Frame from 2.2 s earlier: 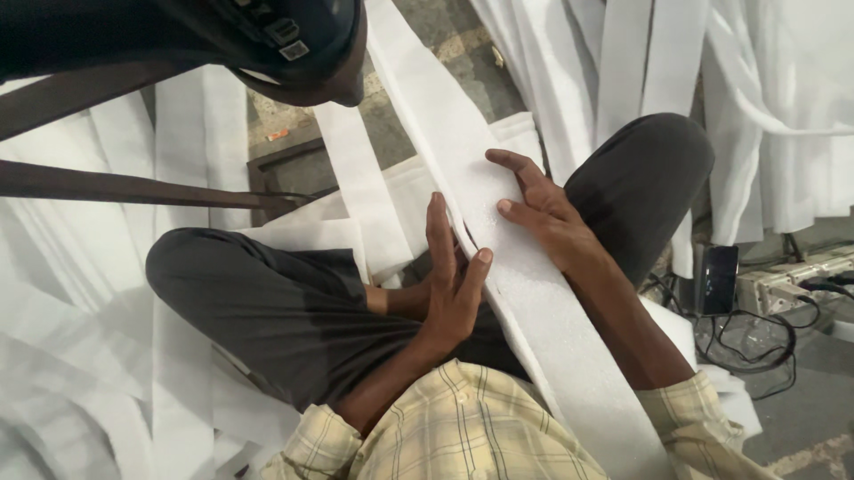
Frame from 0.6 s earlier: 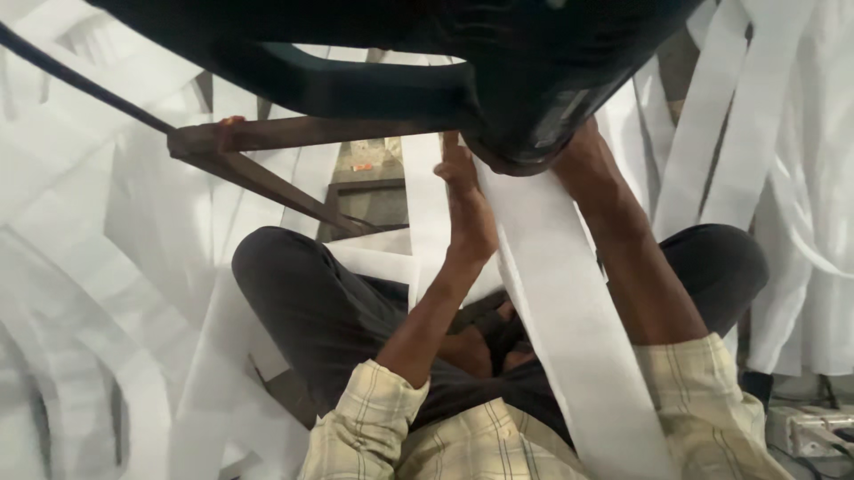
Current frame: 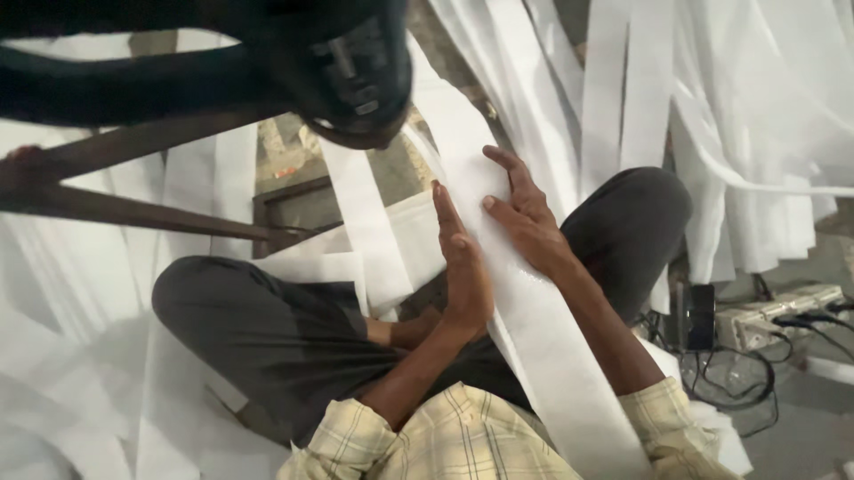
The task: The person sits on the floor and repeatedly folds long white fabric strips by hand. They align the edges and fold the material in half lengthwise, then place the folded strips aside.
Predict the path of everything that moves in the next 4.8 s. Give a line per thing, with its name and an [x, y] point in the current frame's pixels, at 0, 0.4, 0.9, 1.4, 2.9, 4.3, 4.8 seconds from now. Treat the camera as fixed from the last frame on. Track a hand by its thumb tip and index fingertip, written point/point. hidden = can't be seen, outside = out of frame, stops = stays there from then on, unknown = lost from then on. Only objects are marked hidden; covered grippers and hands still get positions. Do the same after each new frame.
long white foam strip assembly: [520, 280] [536, 284] [532, 287] [539, 306] [517, 299] [499, 268] [563, 278]
left hand: [458, 240]/[439, 193] [479, 270]/[469, 207] [482, 225]/[457, 188] [503, 266]/[474, 214] [488, 277]/[444, 229] [445, 190]/[400, 155] [548, 223]/[495, 165]
right hand: [487, 202]/[486, 149] [527, 220]/[527, 175] [541, 278]/[523, 250] [572, 328]/[534, 304] [503, 237]/[497, 189] [446, 169]/[434, 112] [544, 195]/[550, 130]

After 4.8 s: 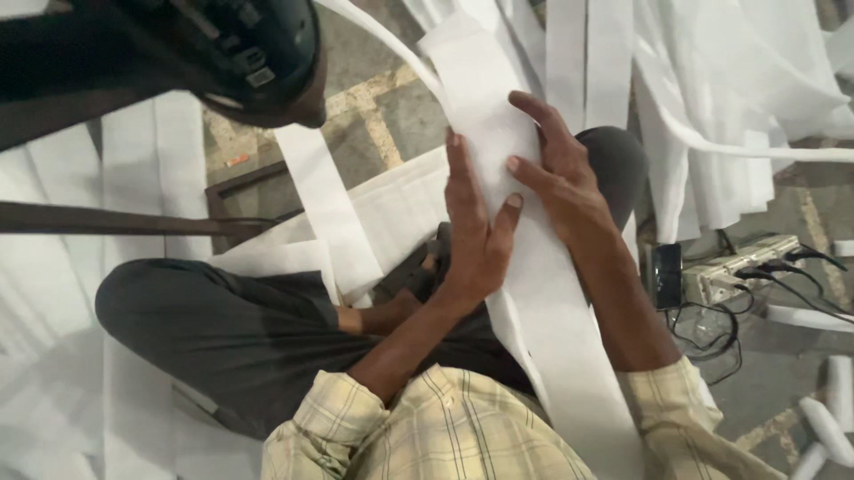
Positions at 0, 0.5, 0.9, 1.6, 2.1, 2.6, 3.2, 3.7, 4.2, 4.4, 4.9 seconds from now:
long white foam strip assembly: [531, 253] [526, 295] [437, 259] [432, 253] [429, 226] [434, 224] [423, 206] [468, 232] [475, 248] [486, 240] [515, 229]
left hand: [513, 197]/[454, 139] [465, 203]/[463, 178] [325, 164]/[367, 146] [291, 155]/[321, 177] [268, 89]/[295, 84] [290, 106]/[330, 90] [242, 51]/[279, 37] [405, 218]/[468, 217] [405, 226]/[469, 226] [424, 217]/[481, 219] [454, 203]/[494, 203]
right hand: [507, 168]/[509, 98] [491, 223]/[491, 146] [419, 275]/[407, 196] [427, 231]/[413, 157] [447, 203]/[440, 130] [452, 176]/[437, 98] [410, 102]/[401, 51] [530, 248]/[539, 203] [533, 274]/[546, 223] [544, 280]/[557, 230] [561, 264]/[598, 222]

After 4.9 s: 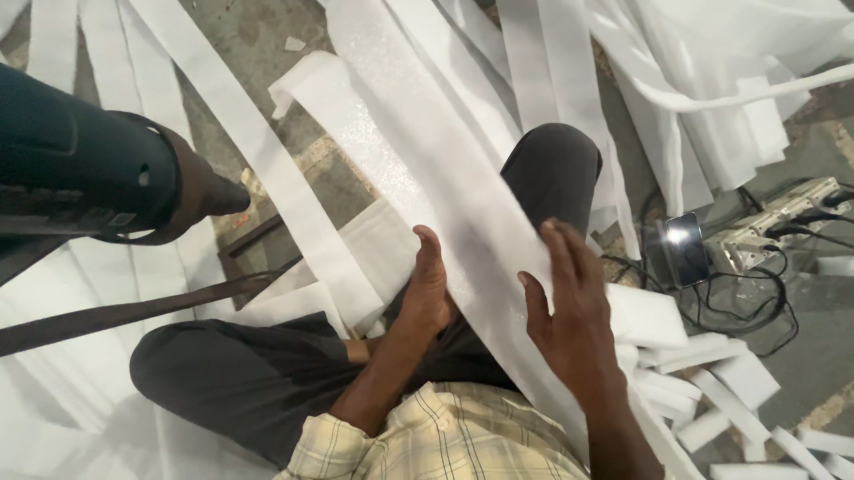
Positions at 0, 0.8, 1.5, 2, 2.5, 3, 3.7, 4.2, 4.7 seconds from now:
long white foam strip assembly: [480, 247] [497, 248] [530, 234] [538, 247] [513, 247] [503, 244] [531, 272] [523, 279] [514, 284]
left hand: [415, 233]/[469, 217] [414, 226]/[450, 218] [487, 253]/[498, 219] [499, 276]/[486, 226] [472, 251]/[454, 212] [426, 174]/[405, 142] [462, 231]/[438, 186] [485, 286]/[427, 220] [482, 286]/[426, 226]
right hand: [526, 276]/[548, 231] [478, 336]/[498, 277] [553, 302]/[566, 243] [574, 288]/[559, 232] [552, 290]/[534, 247] [558, 317]/[546, 275] [703, 448]/[617, 407] [510, 236]/[481, 178] [490, 237]/[491, 154]

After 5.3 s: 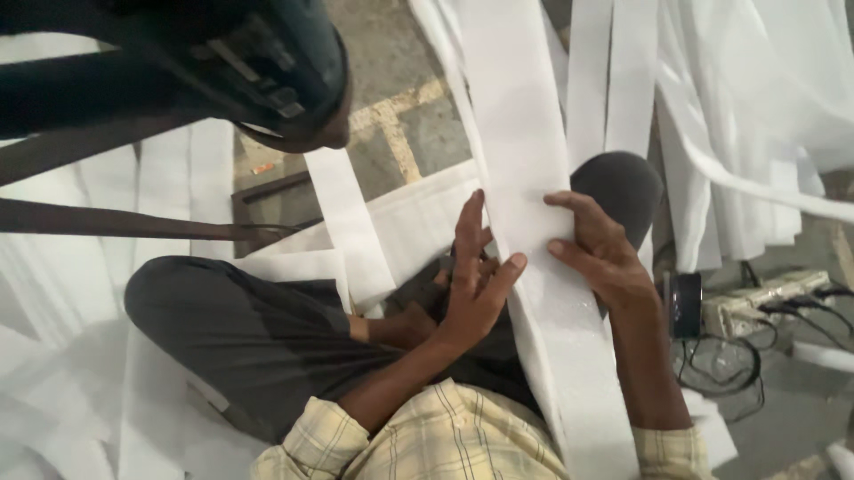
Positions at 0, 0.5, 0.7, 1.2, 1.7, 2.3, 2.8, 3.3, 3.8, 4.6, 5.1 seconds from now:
long white foam strip assembly: [544, 260] [543, 242] [549, 285] [541, 298] [531, 301] [497, 292] [464, 276] [479, 243] [483, 266] [522, 299] [523, 298]
left hand: [519, 260]/[477, 195] [523, 262]/[478, 195] [519, 278]/[479, 209] [514, 286]/[473, 219] [500, 278]/[456, 224] [466, 267]/[415, 226] [385, 287]/[380, 209] [289, 170]/[314, 90] [426, 184]/[382, 154] [482, 232]/[439, 193] [483, 232]/[442, 190]
right hand: [549, 247]/[548, 204] [554, 243]/[547, 201] [549, 248]/[543, 214] [543, 275]/[537, 208] [523, 258]/[519, 200] [481, 251]/[475, 193] [442, 235]/[431, 173] [431, 93]/[427, 82] [443, 185]/[427, 120] [486, 231]/[495, 166] [506, 242]/[522, 164]

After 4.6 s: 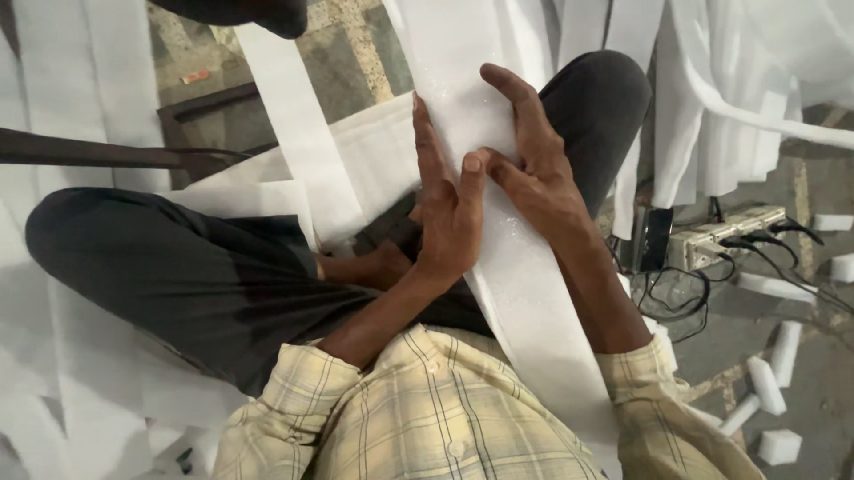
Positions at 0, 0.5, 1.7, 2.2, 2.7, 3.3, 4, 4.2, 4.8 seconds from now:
long white foam strip assembly: [514, 240] [515, 239] [498, 229] [466, 214] [450, 203] [459, 160] [527, 195] [529, 175] [537, 151]
left hand: [472, 158]/[417, 107] [472, 158]/[421, 102] [471, 240]/[415, 163] [446, 239]/[419, 206] [404, 213]/[385, 182] [325, 51]/[294, 8] [481, 142]/[471, 112] [489, 144]/[481, 110] [499, 144]/[494, 110]
right hand: [474, 158]/[491, 72] [501, 171]/[527, 70] [513, 250]/[511, 205] [474, 218]/[468, 187] [437, 184]/[429, 141] outside [607, 49]/[510, 56] [595, 61]/[515, 60] [576, 85]/[526, 62]

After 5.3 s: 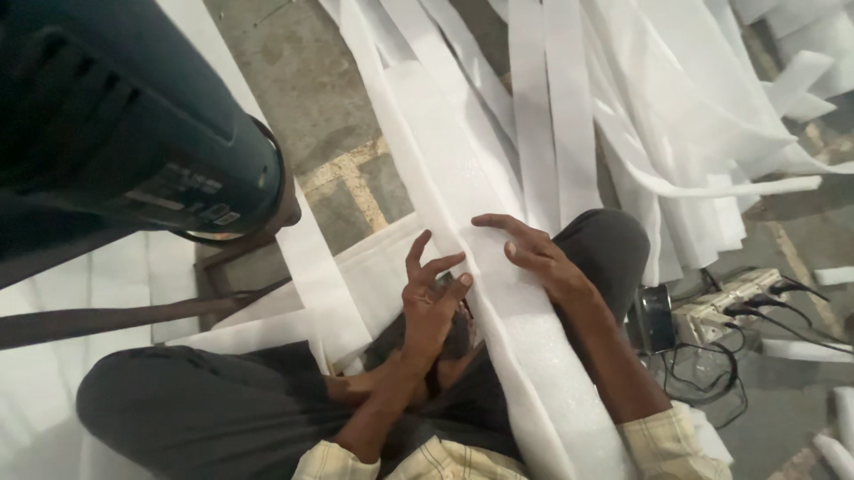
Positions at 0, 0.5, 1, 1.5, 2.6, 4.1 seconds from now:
long white foam strip assembly: [500, 273] [510, 310] [514, 303] [521, 293] [510, 292] [517, 298]
left hand: [468, 279]/[463, 262] [477, 322]/[477, 302] [498, 324]/[459, 272] [506, 337]/[471, 275] [497, 332]/[474, 285] [481, 276]/[451, 238]
right hand: [503, 248]/[477, 223] [525, 278]/[493, 262] [517, 293]/[541, 223] outside [626, 400]/[611, 408] [547, 367]/[539, 315]

